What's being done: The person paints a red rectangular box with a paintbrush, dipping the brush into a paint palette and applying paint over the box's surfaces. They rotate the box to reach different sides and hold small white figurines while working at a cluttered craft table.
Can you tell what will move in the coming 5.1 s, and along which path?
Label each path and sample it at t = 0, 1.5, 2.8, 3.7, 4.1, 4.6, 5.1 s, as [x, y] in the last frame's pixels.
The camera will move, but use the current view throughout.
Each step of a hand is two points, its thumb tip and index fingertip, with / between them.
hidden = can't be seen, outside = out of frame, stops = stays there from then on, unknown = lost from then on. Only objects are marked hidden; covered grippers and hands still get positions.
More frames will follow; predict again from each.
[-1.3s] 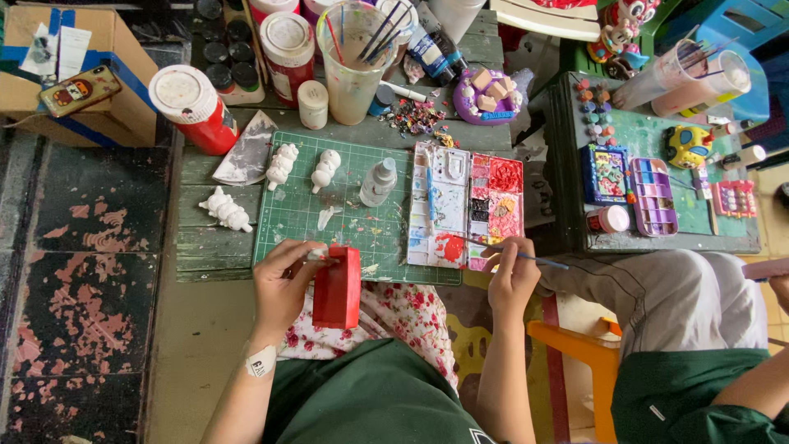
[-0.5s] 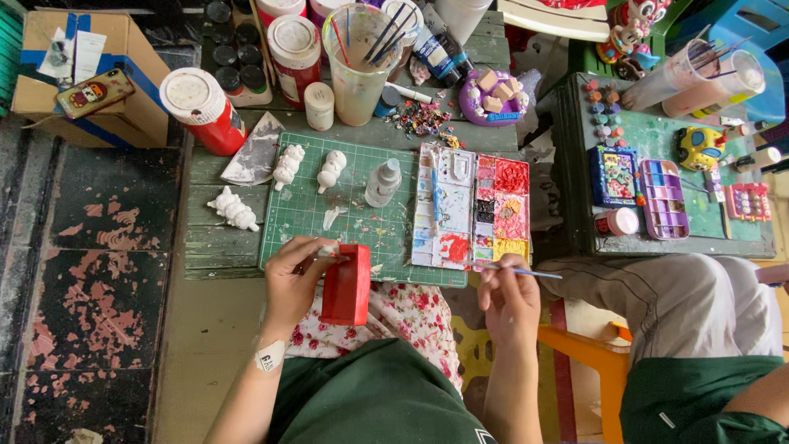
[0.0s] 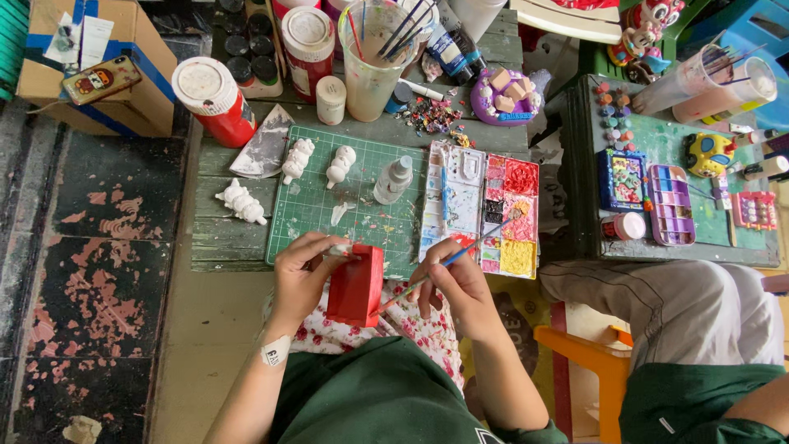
red box-shaped craft piece with white grip: [356, 285] [358, 288] [364, 286] [364, 283] [366, 284] [367, 264] [369, 268]
blue-handled paintbrush: [449, 261] [454, 239] [473, 257] [472, 281] [477, 289] [510, 277] [510, 276]
left hand: [341, 255]/[344, 239] [342, 258]/[348, 240] [356, 259]/[362, 245] [348, 254]/[352, 239] [351, 254]/[354, 238] [348, 250]/[348, 235] [346, 249]/[340, 240]
right hand: [437, 266]/[432, 269] [450, 240]/[443, 242] [468, 255]/[461, 251] [467, 278]/[456, 282] [469, 288]/[459, 291] [506, 270]/[497, 273] [511, 269]/[503, 272]

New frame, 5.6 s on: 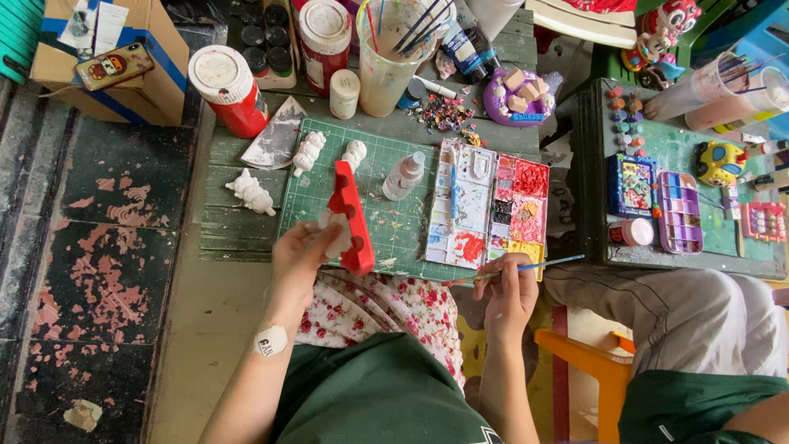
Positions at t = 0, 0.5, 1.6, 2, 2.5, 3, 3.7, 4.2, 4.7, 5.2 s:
red box-shaped craft piece with white grip: [353, 218] [339, 233] [326, 226] [327, 223] [347, 229] [354, 235] [360, 237] [359, 233] [357, 228] [353, 223]
blue-handled paintbrush: [509, 270] [502, 267] [530, 265] [519, 273] [513, 272] [455, 275] [450, 276] [489, 276] [448, 296] [468, 294]
left hand: [331, 231]/[329, 229] [348, 241]/[354, 230] [341, 245]/[346, 249] [343, 242]/[347, 247] [355, 246]/[361, 245] [361, 252]/[369, 252] [362, 249]/[373, 247] [365, 249]/[372, 250] [363, 252]/[370, 251] [359, 243]/[367, 240]
right hand: [514, 263]/[501, 268] [502, 262]/[492, 262] [514, 256]/[515, 256] [507, 262]/[502, 260] [502, 265]/[498, 262] [441, 270]/[434, 268] [434, 272]/[427, 268] [479, 269]/[467, 268] [429, 279]/[423, 278] [450, 280]/[441, 276]

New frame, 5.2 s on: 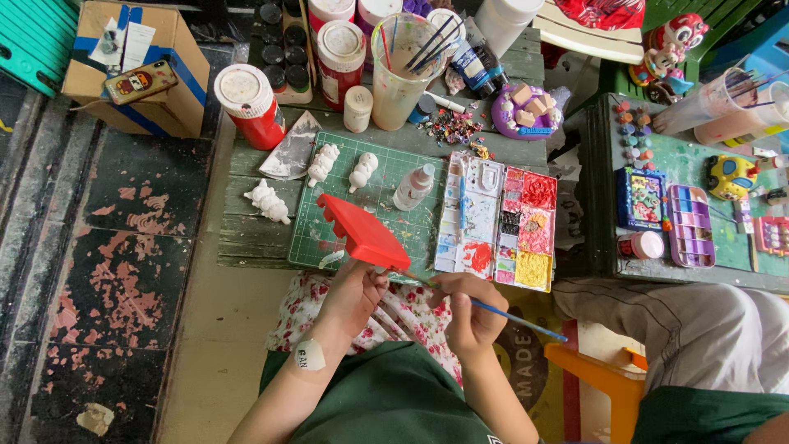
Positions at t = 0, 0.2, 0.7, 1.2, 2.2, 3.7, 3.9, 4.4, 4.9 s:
red box-shaped craft piece with white grip: [364, 233] [364, 235] [359, 232] [361, 232] [360, 223] [352, 251] [349, 249] [357, 234] [360, 231]
blue-handled paintbrush: [476, 303] [452, 308] [478, 305] [450, 297] [491, 319] [413, 318] [439, 306] [406, 312] [403, 314]
left hand: [369, 252]/[377, 249] [367, 251]/[376, 250] [365, 248]/[371, 247] [362, 248]/[372, 246] [341, 237]/[328, 241] [332, 248]/[310, 255] [330, 248]/[308, 254] [332, 243]/[311, 253] [333, 240]/[312, 251]
right hand: [459, 290]/[449, 286] [426, 288]/[421, 287] [461, 290]/[453, 286] [424, 280]/[418, 279] [480, 305]/[478, 295] [386, 308]/[387, 306] [411, 295]/[411, 295] [384, 298]/[390, 292] [378, 295]/[382, 289]

